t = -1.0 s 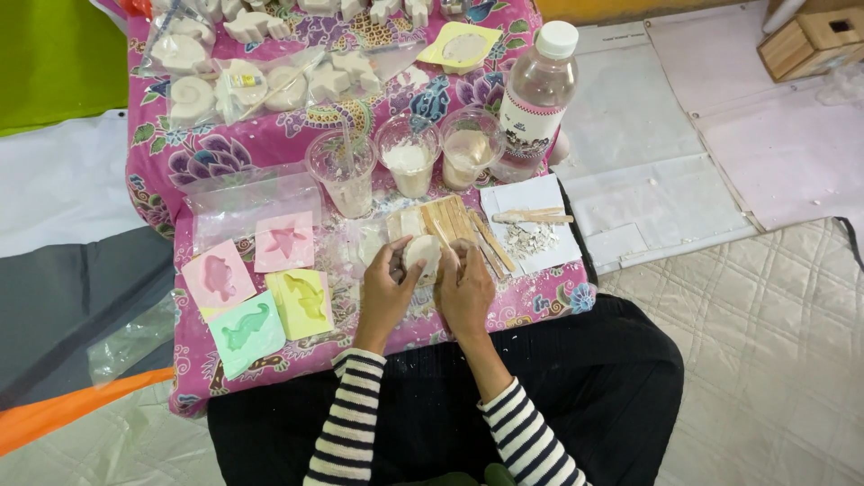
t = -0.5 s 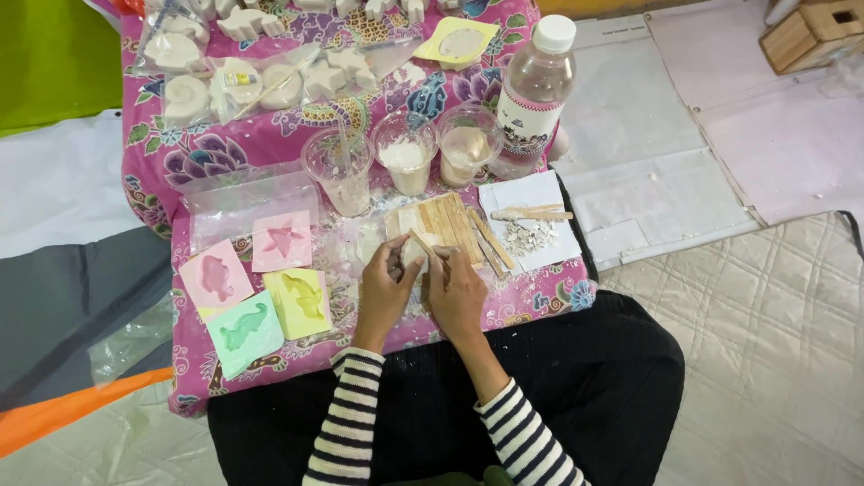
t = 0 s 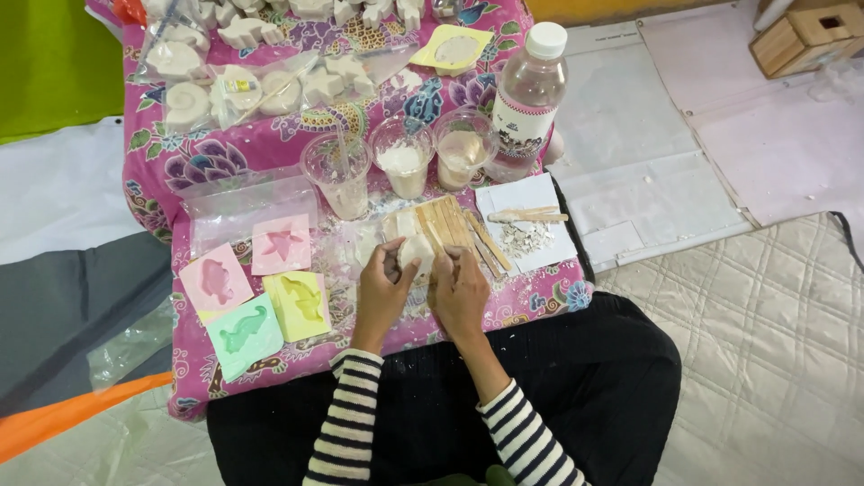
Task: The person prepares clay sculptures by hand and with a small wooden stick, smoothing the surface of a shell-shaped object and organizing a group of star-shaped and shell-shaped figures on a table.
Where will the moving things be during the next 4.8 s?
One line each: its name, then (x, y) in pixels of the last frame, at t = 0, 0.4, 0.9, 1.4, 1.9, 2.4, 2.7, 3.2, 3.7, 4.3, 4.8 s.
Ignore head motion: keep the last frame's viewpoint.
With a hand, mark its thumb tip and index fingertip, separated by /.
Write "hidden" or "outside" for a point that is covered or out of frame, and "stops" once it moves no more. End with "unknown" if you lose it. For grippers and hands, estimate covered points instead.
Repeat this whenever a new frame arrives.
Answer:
small wooden stick: (433, 242) (431, 243) (439, 245) (424, 245) (432, 239) (442, 244) (428, 248) (433, 248) (418, 250) (420, 248) (413, 250)
left hand: (420, 260)/(405, 242) (418, 259)/(405, 241) (417, 262)/(402, 235) (424, 263)/(400, 246) (422, 261)/(401, 239) (416, 266)/(397, 249) (412, 265)/(396, 242) (412, 268)/(398, 248) (411, 268)/(394, 249) (413, 266)/(395, 249) (412, 268)/(385, 244)
right hand: (439, 257)/(444, 253) (436, 256)/(441, 255) (441, 254)/(444, 252) (428, 261)/(435, 258) (439, 257)/(440, 255) (444, 264)/(447, 251) (433, 264)/(435, 254) (436, 264)/(438, 256) (426, 269)/(426, 268) (431, 266)/(431, 262) (424, 271)/(424, 265)

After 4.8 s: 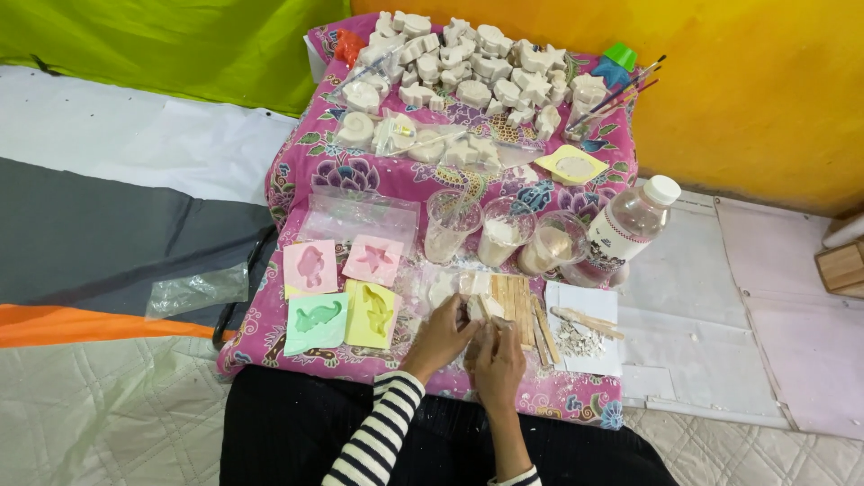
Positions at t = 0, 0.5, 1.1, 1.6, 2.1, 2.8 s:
small wooden stick: (485, 308) (487, 309) (491, 310) (494, 310) (497, 311) (504, 311)
left hand: (482, 323)/(461, 294) (483, 323)/(468, 301) (485, 325)/(472, 308) (487, 322)/(470, 306) (486, 323)/(469, 306) (485, 318)/(463, 300)
right hand: (488, 329)/(489, 324) (492, 329)/(493, 325) (493, 331)/(494, 323) (496, 330)/(497, 325) (498, 329)/(498, 328) (502, 329)/(506, 323)

